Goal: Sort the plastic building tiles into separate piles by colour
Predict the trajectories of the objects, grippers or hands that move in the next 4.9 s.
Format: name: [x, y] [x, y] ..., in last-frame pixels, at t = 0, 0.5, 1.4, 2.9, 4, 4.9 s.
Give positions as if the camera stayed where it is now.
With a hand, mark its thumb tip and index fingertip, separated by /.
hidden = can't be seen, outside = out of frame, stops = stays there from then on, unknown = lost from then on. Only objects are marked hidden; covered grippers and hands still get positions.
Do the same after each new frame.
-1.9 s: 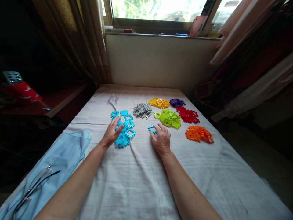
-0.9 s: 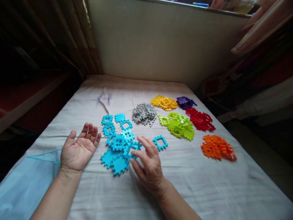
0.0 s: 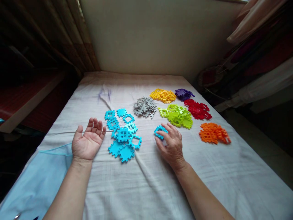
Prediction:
blue square frame tile: [135, 142] [136, 142] [161, 132] hidden [162, 132] hidden
solid blue square tile: [126, 153] [126, 153] [126, 153] [156, 135] [153, 140] [153, 140]
blue four-pane window tile: [123, 134] [123, 134] [123, 134] [123, 134] [122, 135] [157, 124]
right hand: [157, 137]/[156, 134] [140, 148]/[137, 146] [158, 140]/[159, 141] [160, 134]/[158, 129] [124, 144]/[121, 134] [162, 124]/[156, 121]

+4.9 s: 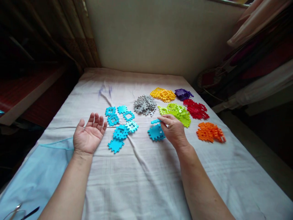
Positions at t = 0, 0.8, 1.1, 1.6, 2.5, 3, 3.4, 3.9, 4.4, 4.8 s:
blue four-pane window tile: [131, 126] [131, 126] [131, 126] [130, 129] [153, 123] [153, 123] [153, 123] [153, 123] hidden hidden
blue open frame tile: [121, 133] [121, 133] [121, 133] [121, 133] [121, 133] [121, 133] [121, 133] [117, 138] [135, 124] [144, 125]
right hand: [161, 122]/[156, 119] [156, 125]/[148, 123] [132, 133]/[132, 126] [131, 135]/[132, 127] [163, 130]/[162, 126] [164, 130]/[164, 125] [155, 132]/[152, 128] [117, 146]/[118, 136] [136, 131]/[137, 123] [145, 128]/[145, 124]

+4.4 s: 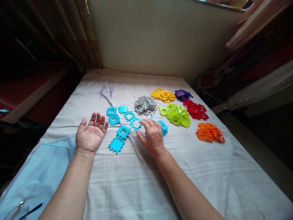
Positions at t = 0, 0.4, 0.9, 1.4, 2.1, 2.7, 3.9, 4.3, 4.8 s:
blue open frame tile: [136, 123] [145, 124] [145, 124] [145, 124] [145, 124] [145, 124] [145, 124] [145, 124] hidden
blue cut-out tile: [123, 131] [123, 131] [123, 131] [122, 133] [152, 123] [150, 123] [150, 122] hidden hidden
blue round-hole tile: [130, 116] [130, 116] [130, 116] [130, 116] [130, 116] [130, 116] [159, 120] [160, 125] [160, 126]
right hand: [137, 130]/[138, 123] [145, 127]/[146, 124] [134, 133]/[132, 129] [123, 139]/[123, 133] [151, 126]/[153, 121] [150, 126]/[149, 123] [164, 118]/[161, 123] [166, 121]/[163, 124] [142, 127]/[139, 130]

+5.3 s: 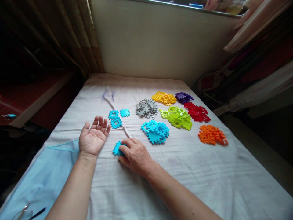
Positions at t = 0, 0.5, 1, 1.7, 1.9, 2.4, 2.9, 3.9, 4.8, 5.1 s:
solid blue square tile: [119, 149] [142, 129] [149, 131] [149, 132] [149, 132] [149, 132] [149, 132] hidden hidden hidden
blue cut-out square tile: [116, 123] [116, 123] [116, 123] [115, 123] [116, 122] [169, 117] [164, 127] hidden hidden hidden
solid blue square tile: [125, 113] [125, 113] [125, 113] [125, 113] [125, 113] [125, 113] [125, 113] [123, 112] [161, 120] [159, 124]
right hand: [119, 157]/[120, 152] [144, 131]/[142, 132] [154, 129]/[153, 129] [117, 124]/[122, 123] [120, 122]/[121, 122] [173, 120]/[173, 121] [169, 126]/[170, 128] [127, 118]/[123, 111] [160, 125]/[162, 115] [159, 126]/[162, 118]

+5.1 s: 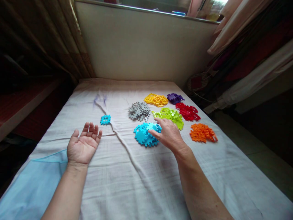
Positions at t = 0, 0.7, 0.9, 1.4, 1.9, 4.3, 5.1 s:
blue cut-out square tile: [105, 120] [104, 121] [103, 121] [151, 125] [158, 130] hidden hidden
pile of yellow tiles: [156, 100] [156, 100] [156, 100] [156, 100] [156, 100] [156, 100] [147, 100]
pile of purple tiles: [175, 98] [175, 98] [175, 98] [175, 98] [175, 98] [173, 98] [154, 105]
left hand: [77, 129]/[84, 124] [77, 130]/[85, 125] [78, 131]/[85, 125] [79, 130]/[85, 124] [89, 130]/[92, 126] [120, 107]/[119, 106] [113, 116]/[111, 113]
right hand: [151, 129]/[154, 120] [106, 124]/[104, 117] [104, 125]/[104, 121] [148, 129]/[148, 119] [161, 132]/[159, 124] [181, 97]/[181, 92] [151, 103]/[150, 100]

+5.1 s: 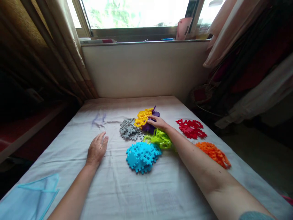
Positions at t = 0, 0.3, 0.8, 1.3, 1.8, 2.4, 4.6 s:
pile of blue tiles: [143, 156] [135, 167] [123, 181] [123, 181] [123, 181] [123, 181] [109, 197]
pile of grey tiles: [130, 128] [117, 129] [115, 128] [115, 128] [115, 128] [115, 128] hidden
pile of yellow tiles: [143, 117] [128, 123] stops
pile of purple tiles: [151, 122] [127, 136] [126, 136] [126, 136] [126, 136] [126, 136] [102, 149]
pile of lime green tiles: [161, 140] [140, 150] [138, 152] [138, 152] [138, 152] [138, 152] [111, 153]
pile of red tiles: [191, 128] [191, 128] [191, 128] [191, 128] [191, 128] [156, 122] [135, 146]
pile of orange tiles: [214, 154] [214, 154] [207, 155] [163, 160] [147, 158] [147, 158] [135, 164]
left hand: [105, 137]/[105, 133] [105, 137]/[105, 132] [106, 137]/[106, 133] [106, 136]/[107, 133] [99, 136]/[103, 133] [100, 135]/[103, 133] [123, 164]/[113, 139]
right hand: [146, 121]/[145, 118] [120, 131]/[122, 127] [207, 134]/[203, 132] [154, 129]/[153, 126] [136, 125]/[134, 121] [163, 119]/[164, 117] [121, 156]/[123, 134]

